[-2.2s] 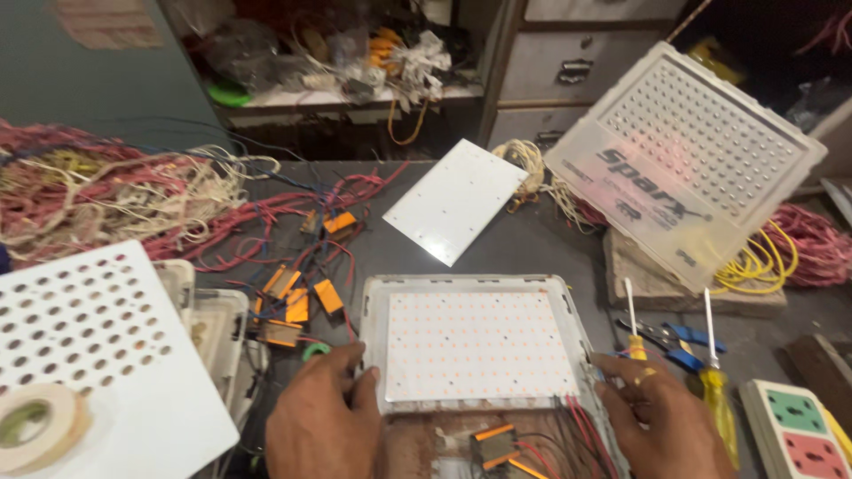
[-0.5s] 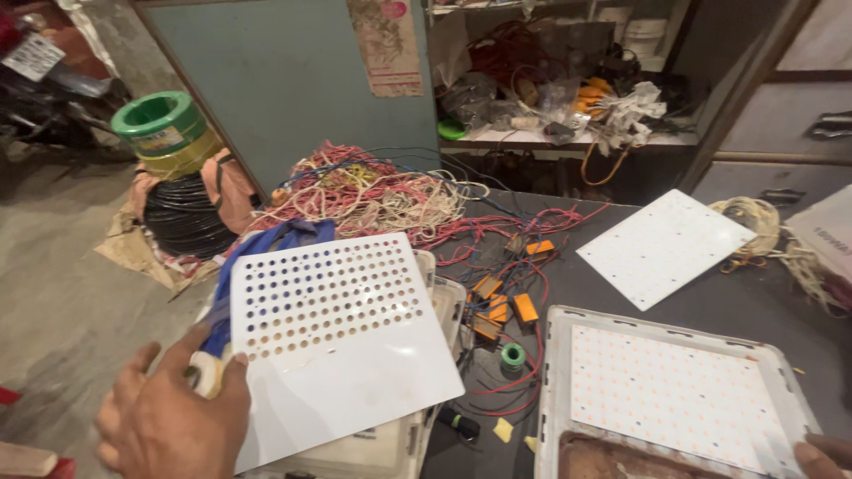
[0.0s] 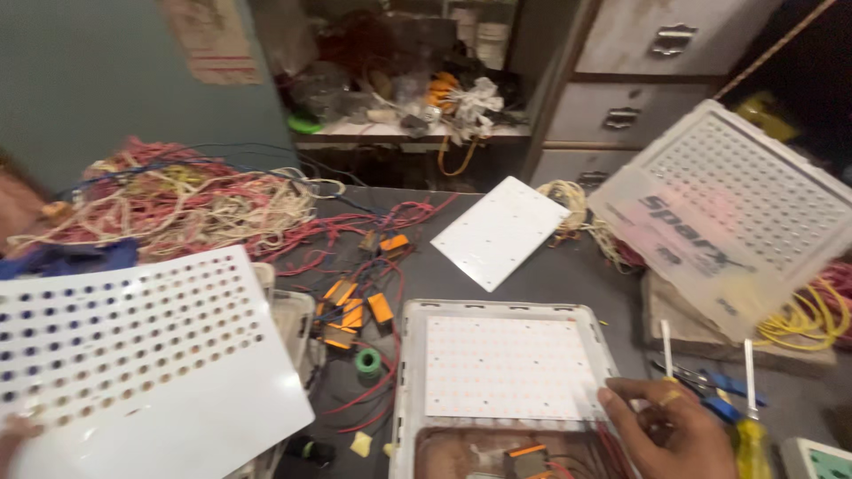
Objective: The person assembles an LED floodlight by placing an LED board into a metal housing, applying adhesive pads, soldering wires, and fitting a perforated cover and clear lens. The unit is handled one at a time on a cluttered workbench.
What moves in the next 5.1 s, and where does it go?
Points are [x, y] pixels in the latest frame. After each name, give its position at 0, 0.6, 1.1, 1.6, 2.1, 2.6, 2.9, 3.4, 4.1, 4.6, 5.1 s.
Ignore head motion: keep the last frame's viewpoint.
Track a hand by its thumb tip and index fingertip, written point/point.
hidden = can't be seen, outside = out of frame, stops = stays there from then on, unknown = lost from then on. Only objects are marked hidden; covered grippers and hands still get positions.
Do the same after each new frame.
white perforated reflector sheet: [328, 379] [584, 360] [531, 420] [524, 420] [524, 416] [519, 421] [514, 421] [514, 416] [510, 414] [515, 411] [522, 405]
right hand: [606, 395]/[615, 386] [716, 402]/[702, 371] [622, 399]/[633, 370] [623, 402]/[626, 375] [626, 397]/[630, 372] [611, 403]/[620, 384] [608, 405]/[617, 386] [605, 409]/[611, 388] [607, 407]/[619, 391] [597, 412]/[611, 389] [611, 404]/[628, 381]

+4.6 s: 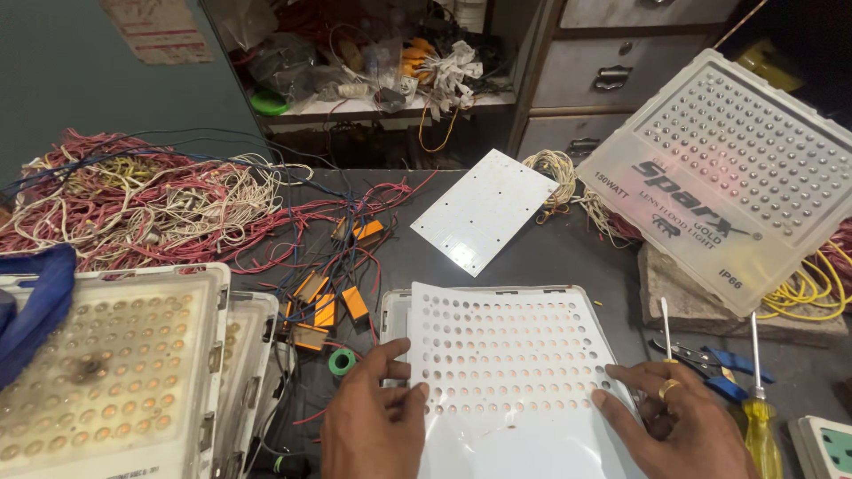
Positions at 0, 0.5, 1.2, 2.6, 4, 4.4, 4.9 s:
left hand: [426, 386]/[400, 339] [423, 379]/[424, 347] [412, 382]/[400, 345] [417, 389]/[400, 358] [417, 394]/[408, 370] [417, 397]/[407, 370] [441, 413]/[454, 360]
right hand: [601, 401]/[614, 375] [615, 391]/[633, 365] [607, 407]/[619, 381] [602, 399]/[623, 382] [611, 399]/[616, 381] [605, 411]/[615, 395] [601, 409]/[605, 387]

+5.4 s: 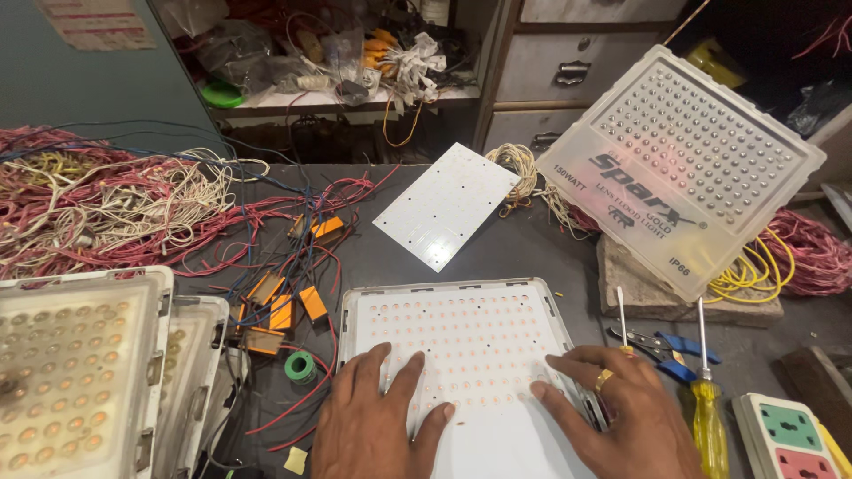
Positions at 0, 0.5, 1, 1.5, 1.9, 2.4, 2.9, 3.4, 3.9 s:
clear Sparx lens cover: [682, 170] [682, 170] [682, 170] [682, 170] [686, 168] [720, 169] [765, 212] [665, 267] [668, 266]
left hand: [443, 412]/[416, 351] [458, 429]/[412, 352] [465, 433]/[416, 350] [470, 430]/[414, 349] [478, 425]/[425, 336] [474, 434]/[420, 345] [472, 433]/[420, 349] [472, 441]/[418, 353] [469, 441]/[416, 350]
right hand: [548, 401]/[559, 368] [536, 407]/[547, 375] [520, 407]/[520, 359] [594, 353]/[609, 320] [706, 239]/[742, 242] [781, 199]/[777, 202] [824, 310]/[779, 288] [791, 315]/[743, 292] [783, 325]/[751, 305]

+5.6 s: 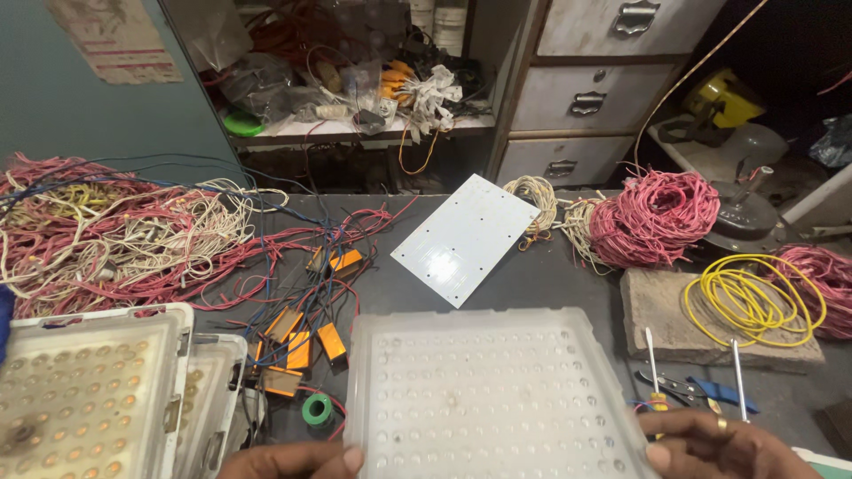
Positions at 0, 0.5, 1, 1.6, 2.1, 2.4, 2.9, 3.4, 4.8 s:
clear Sparx lens cover: [490, 432] [482, 425] [495, 432] [498, 451] [488, 451] [486, 449] [489, 446] [484, 439] [492, 420]
right hand: [659, 450]/[651, 433] [683, 430]/[626, 428] [637, 433]/[623, 415] [635, 447]/[630, 433] [632, 454]/[630, 435] [629, 456]/[628, 437] [626, 456]/[630, 423] [625, 449]/[620, 425] [634, 429]/[636, 405]

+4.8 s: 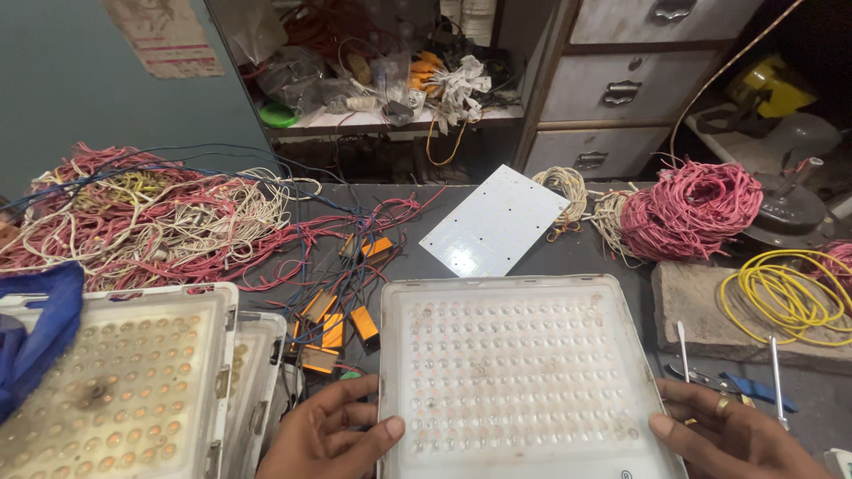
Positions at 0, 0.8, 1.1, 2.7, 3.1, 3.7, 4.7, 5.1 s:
floodlight housing with LED board: [516, 406] [516, 411] [517, 410] [527, 404] [526, 408] [521, 410] [521, 428] [521, 428]
right hand: [662, 422]/[665, 399] [656, 418]/[652, 396] [654, 422]/[647, 397] [652, 372]/[656, 373] [655, 373]/[645, 374] [644, 377]/[637, 374] [632, 380]/[638, 368] [637, 370]/[642, 356]

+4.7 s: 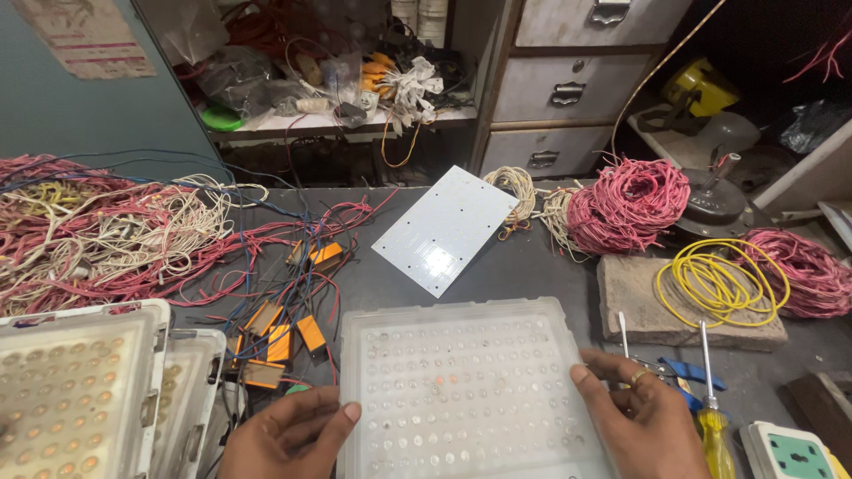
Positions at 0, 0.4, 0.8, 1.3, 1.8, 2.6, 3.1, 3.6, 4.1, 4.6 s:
clear Sparx lens cover: [469, 423] [471, 419] [470, 411] [456, 406] [467, 434] [473, 441] [468, 437] [466, 436] [472, 415] [476, 413]
left hand: [353, 407]/[334, 402] [349, 407]/[334, 388] [328, 378]/[335, 388] [317, 375]/[328, 383] [349, 388]/[335, 372] [364, 394]/[344, 381] [362, 394]/[339, 377] [361, 402]/[337, 381] [338, 371]/[347, 370] [333, 360]/[338, 345]
right hand: [578, 376]/[585, 364] [581, 367]/[587, 351] [620, 351]/[593, 342] [625, 357]/[598, 361] [574, 382]/[586, 373] [579, 388]/[597, 382] [572, 389]/[590, 383] [572, 390]/[594, 379] [603, 364]/[598, 361] [614, 357]/[605, 357]

